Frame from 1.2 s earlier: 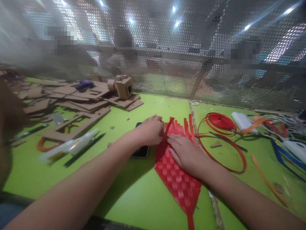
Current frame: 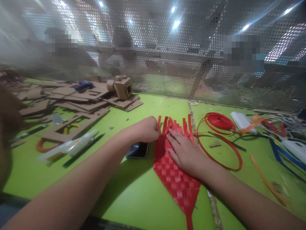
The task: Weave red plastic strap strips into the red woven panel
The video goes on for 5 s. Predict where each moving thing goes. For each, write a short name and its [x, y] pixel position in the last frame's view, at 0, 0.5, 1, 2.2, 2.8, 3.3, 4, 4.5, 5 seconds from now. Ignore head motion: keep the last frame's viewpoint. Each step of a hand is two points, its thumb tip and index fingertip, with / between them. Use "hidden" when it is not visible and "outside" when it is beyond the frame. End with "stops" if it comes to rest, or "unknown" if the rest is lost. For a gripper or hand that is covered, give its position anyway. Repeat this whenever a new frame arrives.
red woven panel: [176, 170] [177, 169] [177, 168] [179, 170] [180, 170] [179, 170] [180, 169] [183, 163] [183, 165]
right hand: [169, 150]/[166, 136] [169, 150]/[165, 136] [172, 149]/[167, 136] [171, 146]/[166, 132] [169, 148]/[166, 135] [168, 149]/[166, 137] [169, 149]/[166, 137] [198, 137]/[196, 136] [207, 139]/[206, 139]

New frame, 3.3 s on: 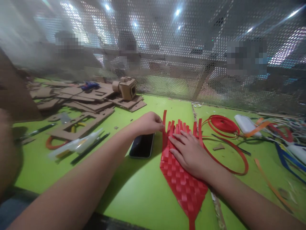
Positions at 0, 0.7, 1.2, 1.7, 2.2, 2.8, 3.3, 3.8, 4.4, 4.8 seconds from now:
red woven panel: [183, 172] [183, 170] [186, 165] [186, 167] [186, 168] [186, 170] [187, 170] [188, 159] [182, 155] [181, 156]
long red plastic strap: [206, 139] [207, 139] [200, 136] [205, 141] [209, 142] [208, 145] [205, 148] [209, 147] [209, 138] [207, 136]
left hand: [164, 128]/[162, 131] [166, 137]/[165, 136] [164, 142]/[163, 142] [163, 141]/[155, 140] [158, 142]/[157, 140] [158, 139]/[152, 140] unknown
right hand: [171, 150]/[169, 138] [172, 150]/[169, 139] [201, 139]/[199, 138] [211, 141]/[209, 142] [220, 136]/[233, 144] [218, 145]/[219, 146] [204, 149]/[207, 151] [208, 148]/[208, 149] [184, 147]/[180, 143] [184, 148]/[182, 151]

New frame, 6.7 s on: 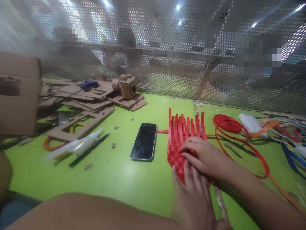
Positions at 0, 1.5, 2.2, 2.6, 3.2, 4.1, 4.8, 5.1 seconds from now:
red woven panel: [183, 158] [187, 155] stops
left hand: [232, 222]/[206, 175] [230, 218]/[207, 172] [231, 220]/[206, 173] [229, 217]/[205, 172] [219, 211]/[204, 172] [213, 201]/[205, 174] [213, 204]/[208, 178] [211, 208]/[205, 176]
right hand: [185, 154]/[182, 155] [175, 133]/[173, 132] [175, 131]/[173, 133] [175, 131]/[173, 133] [176, 127]/[172, 118] [171, 128]/[169, 129] [171, 123]/[173, 122] [166, 130]/[166, 131]

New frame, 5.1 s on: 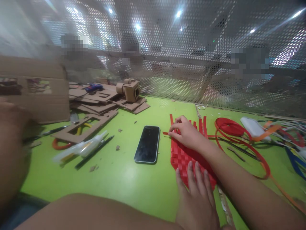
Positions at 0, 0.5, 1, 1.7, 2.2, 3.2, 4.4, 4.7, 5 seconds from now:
red woven panel: [190, 157] [193, 155] [192, 157] [191, 156] [194, 163] [191, 163] [198, 163] stops
long red plastic strap: [212, 137] [236, 141] [213, 137] [216, 142] [221, 145] [222, 148] [246, 144] [232, 148] [232, 148]
right hand: [169, 133]/[169, 134] [182, 132]/[180, 133] [173, 137]/[174, 138] [176, 126]/[177, 129] [177, 127]/[177, 128] [180, 128]/[179, 127] [193, 153]/[194, 135] [197, 155]/[194, 138] [205, 164]/[198, 153]

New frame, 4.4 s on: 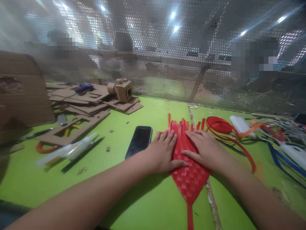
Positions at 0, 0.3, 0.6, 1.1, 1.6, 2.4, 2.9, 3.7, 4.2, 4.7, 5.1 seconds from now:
red woven panel: [188, 161] [188, 161] [188, 160] [188, 161] [187, 162] [187, 158] [186, 156] [188, 158] [190, 156] stops
long red plastic strap: [232, 141] [220, 145] [220, 145] [220, 145] [220, 145] [220, 145] [220, 145] [220, 145] [203, 141] stops
left hand: [190, 163]/[179, 135] [190, 162]/[177, 136] [190, 163]/[179, 145] [179, 166]/[175, 153] [179, 166]/[174, 153] [180, 157]/[173, 147] [182, 151]/[174, 134] [179, 154]/[177, 142] [178, 158]/[183, 144] [193, 176]/[188, 159] [197, 178]/[187, 156]
right hand: [183, 151]/[185, 134] [187, 154]/[185, 137] [195, 162]/[188, 152] [201, 180]/[195, 159] [200, 180]/[197, 162] [194, 150]/[193, 138] [188, 143]/[189, 136] [187, 145]/[184, 145] [205, 136]/[202, 136] [204, 142]/[201, 143] [204, 141]/[205, 138]

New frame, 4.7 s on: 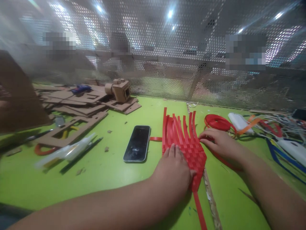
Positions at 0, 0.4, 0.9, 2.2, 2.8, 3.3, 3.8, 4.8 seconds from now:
left hand: [191, 173]/[186, 157] [194, 176]/[185, 154] [190, 174]/[183, 152] [190, 161]/[174, 139] [188, 161]/[174, 139] [190, 161]/[174, 139] [189, 161]/[174, 140] [167, 137]/[164, 138]
right hand: [202, 140]/[199, 141] [201, 138]/[202, 136] [202, 139]/[203, 138] [206, 141]/[203, 139] [212, 135]/[215, 136] [207, 136]/[207, 138] [205, 140]/[203, 138] [204, 139]/[201, 139]

